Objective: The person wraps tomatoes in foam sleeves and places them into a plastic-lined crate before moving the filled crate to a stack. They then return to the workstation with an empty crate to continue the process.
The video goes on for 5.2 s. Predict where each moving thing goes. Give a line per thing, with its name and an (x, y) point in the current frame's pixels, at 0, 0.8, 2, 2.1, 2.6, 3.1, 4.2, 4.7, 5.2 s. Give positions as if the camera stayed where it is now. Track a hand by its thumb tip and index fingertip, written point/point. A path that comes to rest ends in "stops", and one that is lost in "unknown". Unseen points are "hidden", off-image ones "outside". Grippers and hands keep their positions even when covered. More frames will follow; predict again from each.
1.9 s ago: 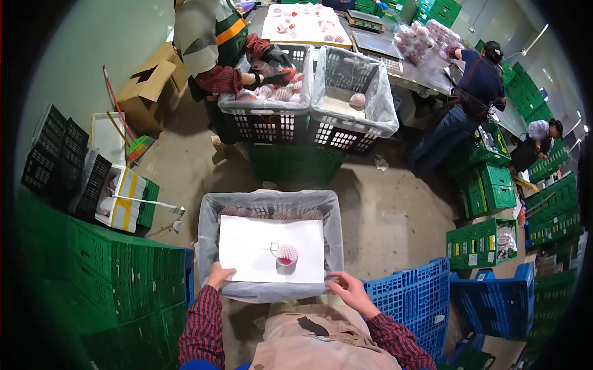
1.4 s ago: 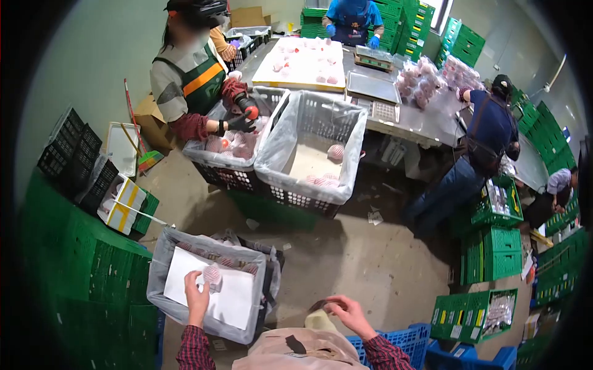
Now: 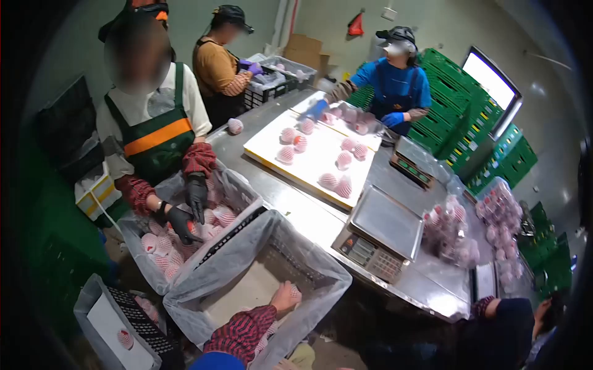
red tomato: (290, 299) (267, 311) (270, 310) (271, 310) (294, 317) (287, 309) (278, 297) (305, 203) (325, 133)
white foam net sleeve: (289, 298) (266, 309) (256, 288) (254, 289) (244, 301) (265, 303) (278, 293) (305, 201) (325, 133)

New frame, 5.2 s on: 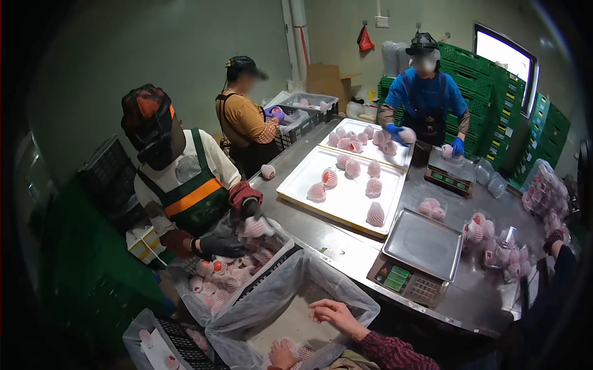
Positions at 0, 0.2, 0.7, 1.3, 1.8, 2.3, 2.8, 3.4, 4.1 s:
red tomato: hidden hidden hidden (287, 333) (284, 343) (287, 341) (274, 348) (281, 351) (259, 369)
white foam net sleeve: hidden hidden hidden (289, 327) (286, 333) (309, 320) (280, 320) (280, 324) (288, 331)
left hand: (301, 355)/(284, 341) (303, 357)/(286, 341) (299, 354)/(286, 336) (296, 336)/(288, 324) (296, 348)/(276, 327) (280, 341)/(285, 328) (272, 349)/(271, 334) (265, 350)/(272, 339) outside/(259, 346)
right hand: (318, 309)/(311, 307) (317, 320)/(310, 318) (317, 349)/(316, 345) (313, 346)/(317, 343) (291, 336)/(294, 334) (310, 318)/(307, 320) (288, 358)/(293, 332) (292, 359)/(288, 333) (285, 343)/(277, 343)

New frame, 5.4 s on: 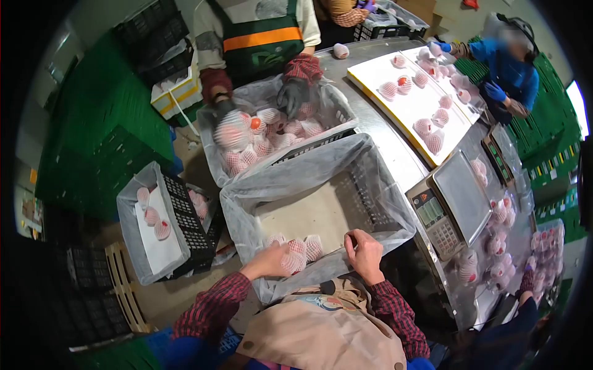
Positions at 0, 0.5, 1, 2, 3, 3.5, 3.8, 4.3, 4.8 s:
red tomato: (293, 261) (309, 241) (307, 243) (312, 252) (306, 265) (348, 255) (341, 254) (318, 242) (316, 238)
white foam net sleeve: (293, 261) (305, 241) (311, 238) (293, 233) (293, 230) (289, 221) (319, 236) (318, 261) (320, 235)
left hand: (284, 271)/(287, 250) (295, 255)/(296, 216) (284, 236)/(295, 224) (313, 257)/(313, 239) (292, 242)/(304, 234) (299, 245)/(299, 227) (331, 277)/(325, 241) (297, 245)/(316, 229) (322, 254)/(313, 220)
right hand: (348, 238)/(350, 237) (331, 235)/(327, 233) (337, 229)/(333, 233) (331, 249)/(320, 234) (315, 273)/(317, 243) (361, 231)/(324, 244) (342, 245)/(318, 257) (331, 240)/(313, 240) (347, 243)/(337, 242)

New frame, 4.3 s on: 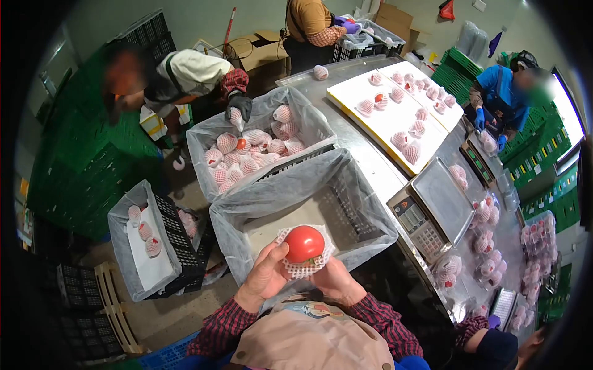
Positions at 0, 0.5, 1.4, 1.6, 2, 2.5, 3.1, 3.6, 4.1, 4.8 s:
red tomato: (303, 244) (300, 239) (407, 110) (413, 103) stops
white foam net sleeve: (304, 262) (303, 236) (407, 110) (413, 103) stops
red tomato: hidden hidden hidden hidden hidden (300, 263) (313, 258) (312, 247) (332, 246) (323, 247)
white foam net sleeve: hidden hidden hidden hidden hidden (301, 261) (336, 254) (299, 226) (301, 236) (305, 235)
left hand: (283, 245)/(300, 233) (306, 254)/(296, 223) (290, 275)/(281, 258) (291, 277)/(283, 258) (288, 270)/(287, 263) (295, 269)/(299, 248) (299, 254)/(307, 240) (289, 233)/(303, 234) (302, 249)/(302, 236) (305, 265)/(303, 232)
right hand: (315, 244)/(298, 245) (330, 244)/(320, 244) (318, 238)/(317, 234) (320, 247)/(320, 243) (323, 246)/(322, 242) (318, 248)/(319, 242) (331, 226)/(326, 232) (303, 260)/(316, 230) (346, 228)/(308, 246) (336, 237)/(319, 254)

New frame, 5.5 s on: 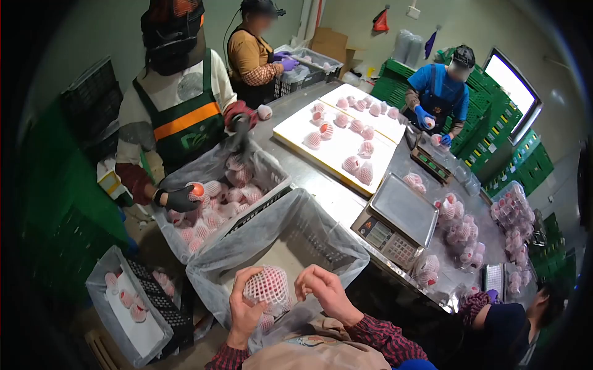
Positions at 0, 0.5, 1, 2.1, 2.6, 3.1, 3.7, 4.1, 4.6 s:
red tomato: (265, 287) (332, 173) hidden (337, 154) stops
white foam net sleeve: (267, 286) (332, 173) hidden (337, 154) stops
red tomato: hidden hidden hidden (278, 271) (280, 282) (291, 271) (306, 276) (308, 281) (315, 279)
white foam net sleeve: hidden hidden hidden (272, 259) (291, 265) (266, 264) (267, 269) (284, 264) (289, 267)
left hand: (272, 302)/(262, 272) (275, 302)/(267, 287) unknown
right hand: (301, 287)/(293, 287) (336, 171)/(338, 163) unknown

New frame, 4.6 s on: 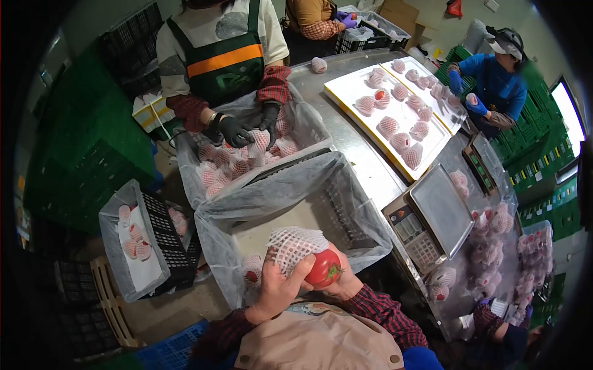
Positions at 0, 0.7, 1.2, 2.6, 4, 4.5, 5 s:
red tomato: (322, 268) (325, 264) (314, 251) (255, 274) (145, 260) stops
white foam net sleeve: (296, 247) (305, 246) (293, 240) (282, 248) (145, 260) stops
red tomato: hidden hidden hidden hidden (304, 247) (298, 259) (303, 252)
white foam net sleeve: hidden hidden hidden hidden (305, 245) (314, 245) (286, 231)
left hand: (310, 260)/(310, 245) (329, 286)/(321, 251) (321, 272)/(305, 243) (271, 275)/(278, 244) (304, 243)/(300, 235) (296, 264)/(295, 241) (306, 273)/(288, 238)
right hand: (323, 242)/(300, 245) (326, 241)/(305, 244) (318, 244)/(306, 242) (304, 245)/(295, 241) (308, 256)/(310, 242) (326, 227)/(321, 238) (306, 263)/(307, 236)

